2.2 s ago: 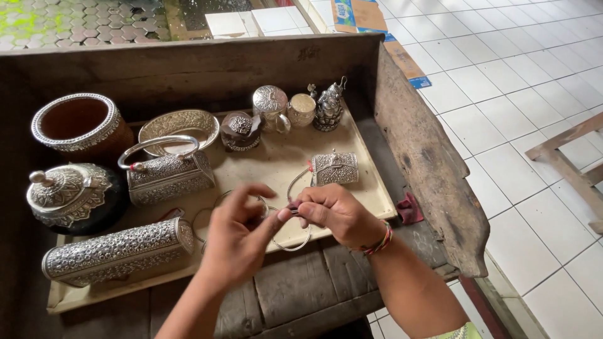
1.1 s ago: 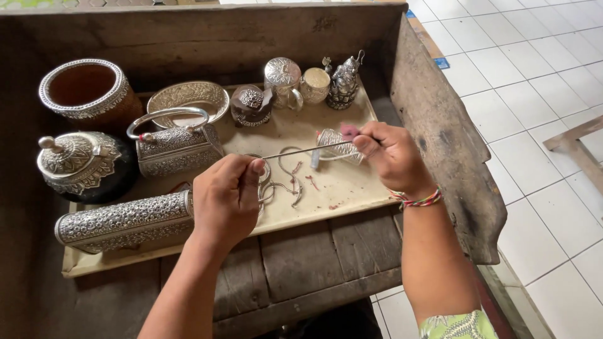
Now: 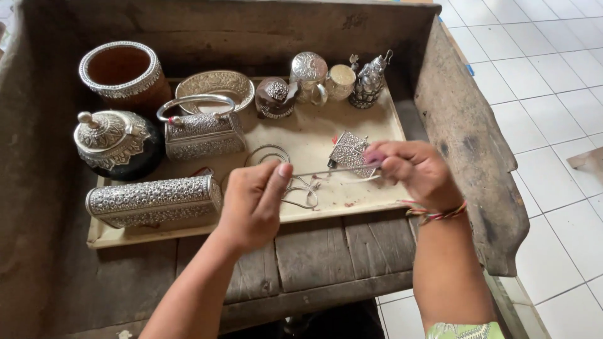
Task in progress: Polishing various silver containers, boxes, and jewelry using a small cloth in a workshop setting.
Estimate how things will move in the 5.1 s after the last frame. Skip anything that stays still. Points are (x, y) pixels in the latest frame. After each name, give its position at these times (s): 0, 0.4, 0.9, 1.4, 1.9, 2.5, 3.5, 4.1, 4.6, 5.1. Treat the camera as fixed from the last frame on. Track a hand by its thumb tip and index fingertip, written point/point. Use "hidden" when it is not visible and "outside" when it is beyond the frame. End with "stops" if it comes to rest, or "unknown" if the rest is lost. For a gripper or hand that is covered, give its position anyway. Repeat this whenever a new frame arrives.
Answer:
thin silver chain: (330, 171) (373, 159) (324, 183) (342, 176) (321, 187) (318, 172) (305, 195) (314, 221) (312, 232) (312, 230)
dark maroon polishing cloth: (373, 156) (394, 148) (335, 177) (359, 158) (322, 176) (336, 162) (324, 172) (289, 157) (306, 171) (308, 178)
left hand: (285, 167)/(279, 199) (283, 159)/(277, 121) (321, 181)/(304, 203) (329, 190)/(317, 156) (319, 186)/(307, 196) (305, 181)/(291, 189) (326, 189)/(323, 184) (289, 172)/(280, 172) (302, 173)/(305, 170) (315, 174)/(312, 179)
right hand: (385, 161)/(390, 183) (408, 147)/(397, 153) (342, 174)/(353, 196) (362, 158)/(364, 177) (324, 180)/(341, 196) (339, 169)/(334, 176) (330, 166)/(325, 160) (340, 160)/(329, 160) (332, 176)/(325, 170) (341, 169)/(339, 165)

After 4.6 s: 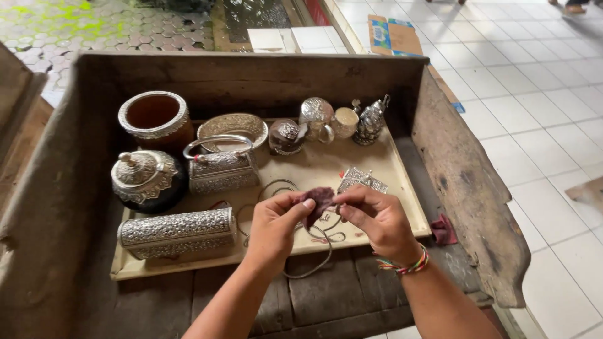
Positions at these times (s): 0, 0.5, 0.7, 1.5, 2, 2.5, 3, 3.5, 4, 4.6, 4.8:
dark maroon polishing cloth: (318, 202) (320, 208) (324, 204) (323, 211) (326, 204) (319, 222) (312, 209) (306, 205) (323, 210) (324, 223) (321, 217)
left hand: (314, 204)/(316, 200) (326, 205)/(323, 209) (321, 202)/(324, 198) (330, 213)/(331, 208) (325, 209)/(330, 203) (324, 210)/(326, 203) (308, 196)/(312, 187) (306, 200)/(297, 172) (309, 205)/(314, 182) (319, 210)/(324, 203) (315, 207)/(313, 202)
right hand: (342, 206)/(335, 200) (350, 199)/(347, 195) (353, 204)/(349, 197) (350, 202)/(345, 198) (342, 213)/(348, 197) (342, 210)/(344, 193) (357, 190)/(360, 177) (356, 190)/(356, 179) (337, 209)/(339, 202) (329, 214)/(332, 209) (324, 212)/(327, 216)

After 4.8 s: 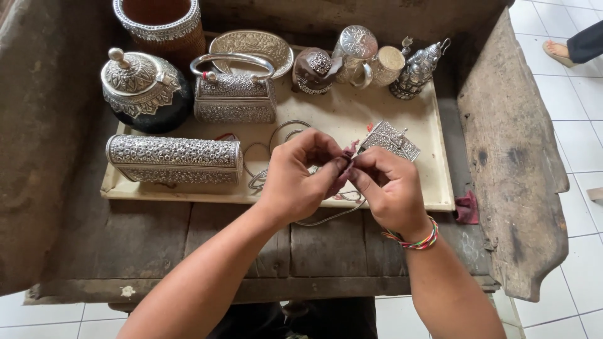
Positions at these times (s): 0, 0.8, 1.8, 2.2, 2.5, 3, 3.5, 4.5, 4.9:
thin silver chain: (339, 215) (339, 217) (338, 225) (339, 224) (338, 225) (336, 227) stops
dark maroon polishing cloth: (343, 172) (349, 179) (346, 179) (345, 179) (344, 175) (338, 166) (338, 168) (341, 157) (336, 157)
pinkish-red polishing cloth: (466, 208) (466, 208) (466, 208) (459, 216) (453, 222) (364, 124) stops
left hand: (338, 160)/(338, 154) (345, 163)/(350, 165) (342, 163)/(335, 171) (341, 164)/(332, 168) (338, 160)/(331, 168) (331, 154)/(336, 149) (330, 146)/(336, 143) (330, 154)/(328, 149) (334, 153)/(336, 145)
right hand: (348, 167)/(350, 172) (353, 159)/(350, 162) (437, 172)/(447, 167) (437, 182)/(448, 170) (459, 186)/(476, 176) (350, 147)/(342, 144) (356, 156)/(343, 153) (339, 161)/(339, 163) (343, 154)/(343, 158)

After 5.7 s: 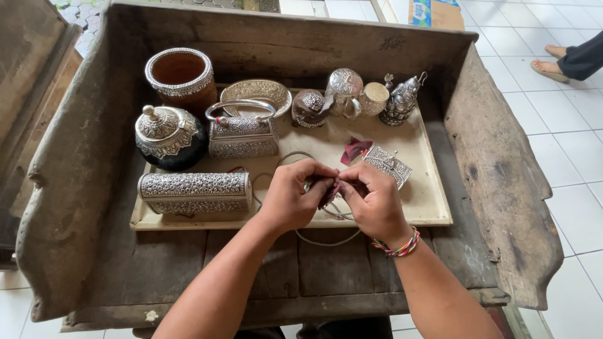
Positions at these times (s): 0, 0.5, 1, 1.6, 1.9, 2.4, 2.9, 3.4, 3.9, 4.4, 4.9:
thin silver chain: (334, 244) (332, 244) (330, 243) (334, 242) (335, 242) (336, 240) (342, 238) (341, 238) (352, 232) (356, 226) (361, 237)
dark maroon polishing cloth: (329, 191) (326, 185) (329, 186) (333, 189) (329, 187) (323, 177) (333, 172) (323, 196) (330, 202) (335, 211) (335, 211)
pinkish-red polishing cloth: (355, 151) (355, 151) (355, 151) (355, 151) (355, 151) (355, 151) (355, 151) (355, 151) (355, 151) (359, 149) (350, 176)
left hand: (330, 181)/(335, 177) (322, 181)/(331, 176) (328, 180)/(329, 169) (329, 182)/(328, 171) (324, 187)/(328, 176) (315, 175)/(318, 166) (337, 177)/(329, 170) (337, 184)/(334, 179) (321, 208)/(319, 198) (354, 158)/(341, 158) (353, 182)/(352, 178)
right hand: (337, 178)/(337, 180) (334, 182)/(335, 185) (331, 187)/(333, 191) (331, 189)/(336, 195) (334, 186)/(336, 192) (344, 183)/(344, 187) (364, 167)/(363, 165) (360, 170)/(360, 167) (388, 156)/(390, 155) (401, 145)/(402, 146) (360, 173)/(360, 173)

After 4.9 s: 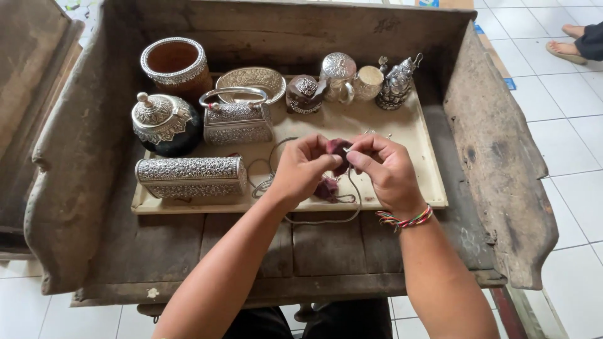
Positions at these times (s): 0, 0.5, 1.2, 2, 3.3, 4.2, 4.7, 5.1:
thin silver chain: (352, 217) (349, 211) (336, 215) (331, 217) (314, 226) (338, 199) (344, 128) (329, 122)
pinkish-red polishing cloth: (337, 154) (337, 159) (330, 168) (328, 173) (342, 195) (324, 179) (308, 164) (305, 161)
left hand: (343, 162)/(342, 158) (341, 170)/(345, 163) (326, 155)/(330, 163) (338, 167)/(344, 170) (349, 180)/(348, 196) (331, 164)/(331, 185) (315, 151)/(315, 174) (311, 147)/(315, 166)
right hand: (351, 154)/(352, 154) (354, 150)/(355, 149) (348, 162)/(353, 155) (348, 158)/(349, 151) (390, 128)/(382, 132) (344, 171)/(346, 181) (377, 111)/(373, 121) (335, 142)/(342, 99)

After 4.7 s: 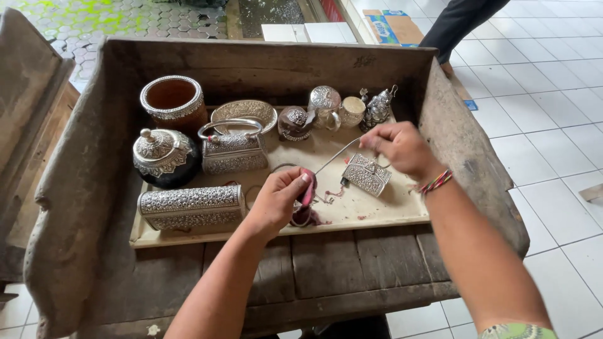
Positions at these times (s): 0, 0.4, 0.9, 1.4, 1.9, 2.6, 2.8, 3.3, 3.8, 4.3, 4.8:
thin silver chain: (335, 154) (323, 150) (319, 172) (325, 184) (321, 171) (323, 172) (323, 170) (329, 177) (331, 173) (343, 171) (326, 181)
pinkish-red polishing cloth: (307, 189) (305, 186) (308, 190) (309, 195) (311, 195) (313, 195) (313, 195) (317, 186) (316, 186) (327, 194) (320, 190)
left hand: (311, 176)/(312, 198) (307, 173)/(312, 190) (313, 178)/(315, 200) (315, 181)/(316, 200) (308, 181)/(311, 200) (311, 187)/(318, 200) (312, 185)/(315, 184) (315, 185)/(314, 179) (316, 187)/(316, 182) (327, 188)/(326, 193) (317, 184)/(316, 187)
right hand: (363, 138)/(360, 147) (329, 167)/(333, 130) (323, 167)/(323, 173) (311, 186)/(311, 180) (325, 157)/(332, 162) (327, 158)/(335, 159) (328, 157)/(335, 157) (325, 178)/(330, 181) (347, 162)/(342, 174) (366, 154)/(363, 164) (323, 182)/(314, 171)

